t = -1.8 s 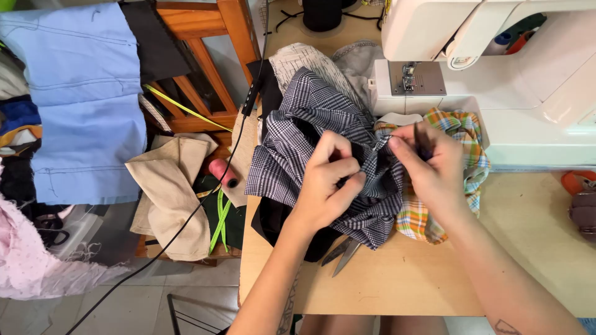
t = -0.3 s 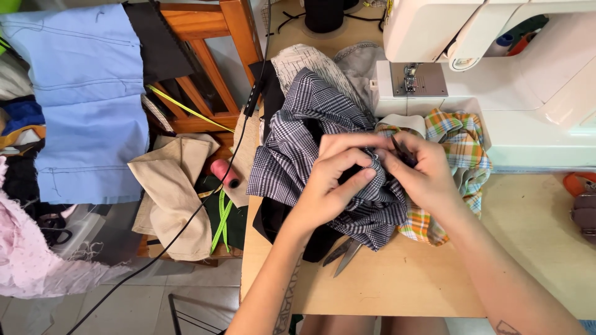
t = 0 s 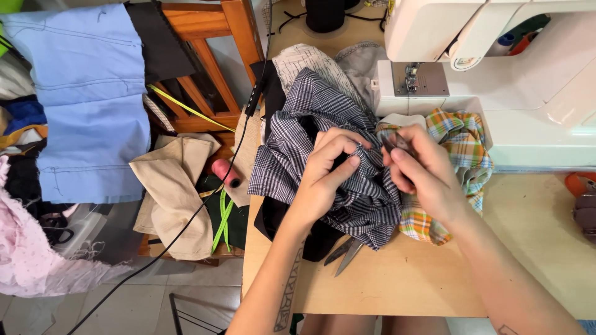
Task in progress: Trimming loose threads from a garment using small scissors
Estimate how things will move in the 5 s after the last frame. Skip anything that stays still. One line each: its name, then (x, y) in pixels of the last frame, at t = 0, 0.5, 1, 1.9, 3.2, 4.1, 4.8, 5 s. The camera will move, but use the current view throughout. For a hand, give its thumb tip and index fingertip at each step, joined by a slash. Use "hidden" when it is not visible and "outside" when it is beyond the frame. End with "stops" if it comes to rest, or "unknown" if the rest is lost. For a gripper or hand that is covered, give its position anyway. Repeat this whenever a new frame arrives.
small dark thread snips: (395, 148) (388, 162) (381, 157) (374, 158) (377, 161) (402, 154) (415, 148) (406, 161)
left hand: (359, 155)/(359, 162) (357, 156)/(355, 165) (361, 157)/(357, 165) (363, 157)/(358, 168) (364, 159)/(363, 168) (356, 161)/(354, 168) (365, 165)/(362, 169) (373, 163)/(359, 154)
right hand: (398, 151)/(390, 152) (378, 156)/(389, 173) (378, 158)/(379, 163) (372, 162)/(380, 164) (376, 164)/(374, 166) (376, 153)/(378, 145) (392, 141)/(391, 138) (377, 158)/(374, 156)

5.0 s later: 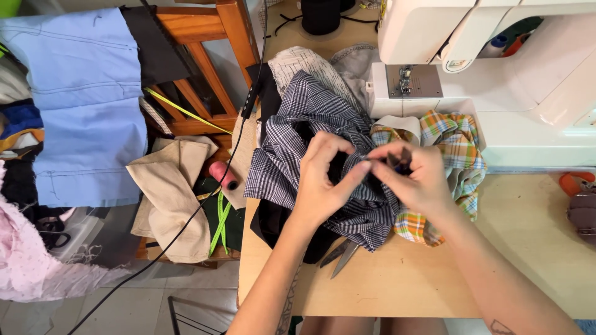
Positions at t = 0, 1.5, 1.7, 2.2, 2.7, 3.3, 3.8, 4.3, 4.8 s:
small dark thread snips: (400, 162) (395, 168) (382, 175) (402, 167) (407, 150) (412, 164) (397, 147) (427, 133) (370, 159)
left hand: (367, 165)/(353, 155) (360, 158)/(358, 151) (353, 157)/(352, 154) (356, 165)/(360, 168) (364, 165)/(361, 172) (355, 154)/(350, 158) (361, 164)/(357, 171) (360, 158)/(357, 164) (351, 152)/(352, 156)
right hand: (372, 159)/(368, 158) (374, 155)/(374, 155) (377, 159)/(371, 162) (378, 155)/(377, 151) (374, 149)/(378, 146) (372, 158)/(384, 154) (369, 162)/(372, 154) (420, 144)/(402, 125) (375, 151)/(362, 166)

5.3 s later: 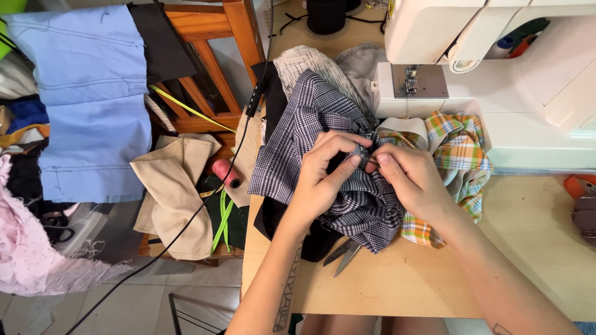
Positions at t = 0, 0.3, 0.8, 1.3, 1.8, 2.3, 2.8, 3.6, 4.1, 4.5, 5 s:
small dark thread snips: (374, 160) (378, 159) (381, 161) (380, 161) (375, 163) (376, 160) (382, 168) (383, 173) (382, 174) (383, 168) (395, 167)
right hand: (382, 150)/(371, 169) (388, 147)/(377, 178) (388, 146)/(376, 180) (384, 147)/(372, 181) (376, 154)/(372, 165) (381, 151)/(376, 173) (379, 147)/(371, 180) (375, 150)/(370, 181) (371, 152)/(370, 185) (380, 141)/(373, 187) (370, 158)/(376, 157)

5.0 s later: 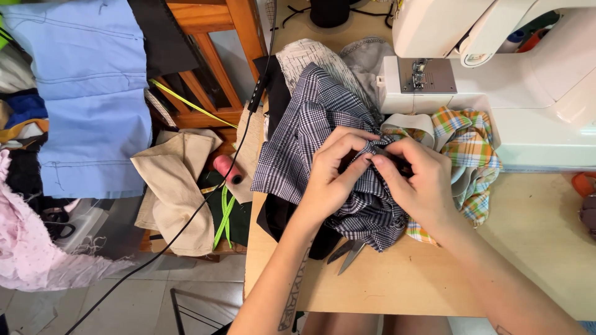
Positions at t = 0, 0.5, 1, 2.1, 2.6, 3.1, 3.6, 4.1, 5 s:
small dark thread snips: (401, 164) (404, 163) (423, 141) (432, 132) (418, 147) (422, 144) (411, 147) (408, 149) (388, 154)
left hand: (370, 154)/(369, 160) (372, 156)/(372, 163) (379, 166)/(376, 172) (379, 159)/(370, 168) (377, 161)/(360, 160) (372, 157)/(357, 170) (374, 154)/(368, 169) (375, 161)/(365, 169) (362, 145)/(362, 154)
right hand: (375, 155)/(381, 154) (388, 146)/(388, 167) (433, 113)/(408, 156) (406, 128)/(407, 127) (384, 147)/(386, 144) (391, 141)/(392, 141) (384, 146)/(398, 133) (394, 138)/(398, 137) (382, 158)/(379, 160)

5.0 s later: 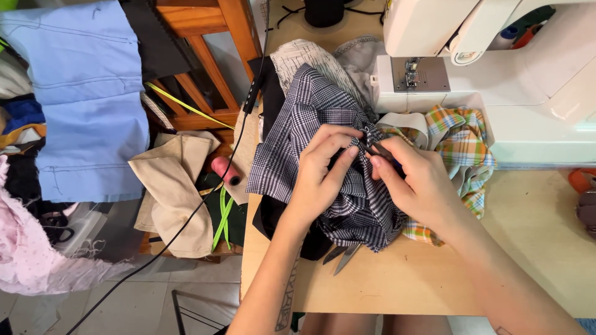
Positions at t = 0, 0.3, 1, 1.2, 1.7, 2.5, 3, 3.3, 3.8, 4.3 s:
small dark thread snips: (381, 154) (385, 155) (386, 156) (387, 155) (384, 157) (388, 158) (407, 143) (401, 152) (400, 152) (412, 145)
left hand: (354, 145)/(355, 154) (357, 147)/(358, 156) (357, 146)/(358, 158) (358, 148)/(359, 158) (361, 151)/(361, 159) (374, 165)/(375, 173) (363, 154)/(358, 160) (355, 151)/(353, 162) (357, 159)/(353, 164) (358, 159)/(356, 165)
right hand: (375, 158)/(373, 159) (378, 157)/(381, 167) (380, 155)/(387, 170) (380, 154)/(386, 171) (375, 157)/(381, 166) (383, 159)/(383, 178) (379, 147)/(382, 141) (381, 153)/(385, 149) (381, 155)/(380, 148) (391, 144)/(390, 140)

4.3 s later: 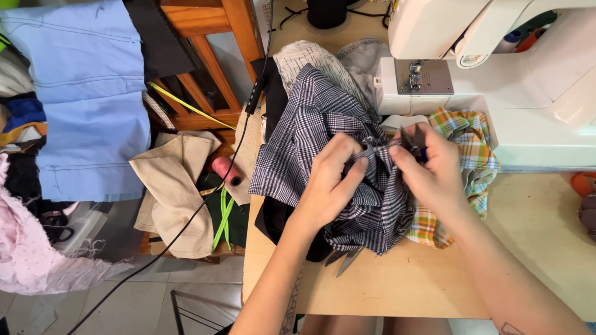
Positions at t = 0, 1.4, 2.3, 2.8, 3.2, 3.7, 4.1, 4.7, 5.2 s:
small dark thread snips: (414, 146) (384, 147) (371, 147) (372, 153) (376, 153) (404, 149) (401, 151) (405, 148) (405, 149)
left hand: (361, 160)/(359, 166) (356, 147)/(354, 153) (359, 148)/(360, 154) (359, 149)/(358, 155) (360, 149)/(360, 154) (359, 152)/(356, 158) (358, 155)/(359, 159) (372, 161)/(365, 163) (377, 161)/(373, 170)
right hand: (394, 145)/(393, 141) (375, 153)/(399, 164) (374, 160)/(390, 163) (370, 156)/(389, 169) (370, 157)/(385, 168) (372, 151)/(379, 145) (378, 150)/(383, 146) (383, 150)/(384, 144) (386, 147)/(388, 133)

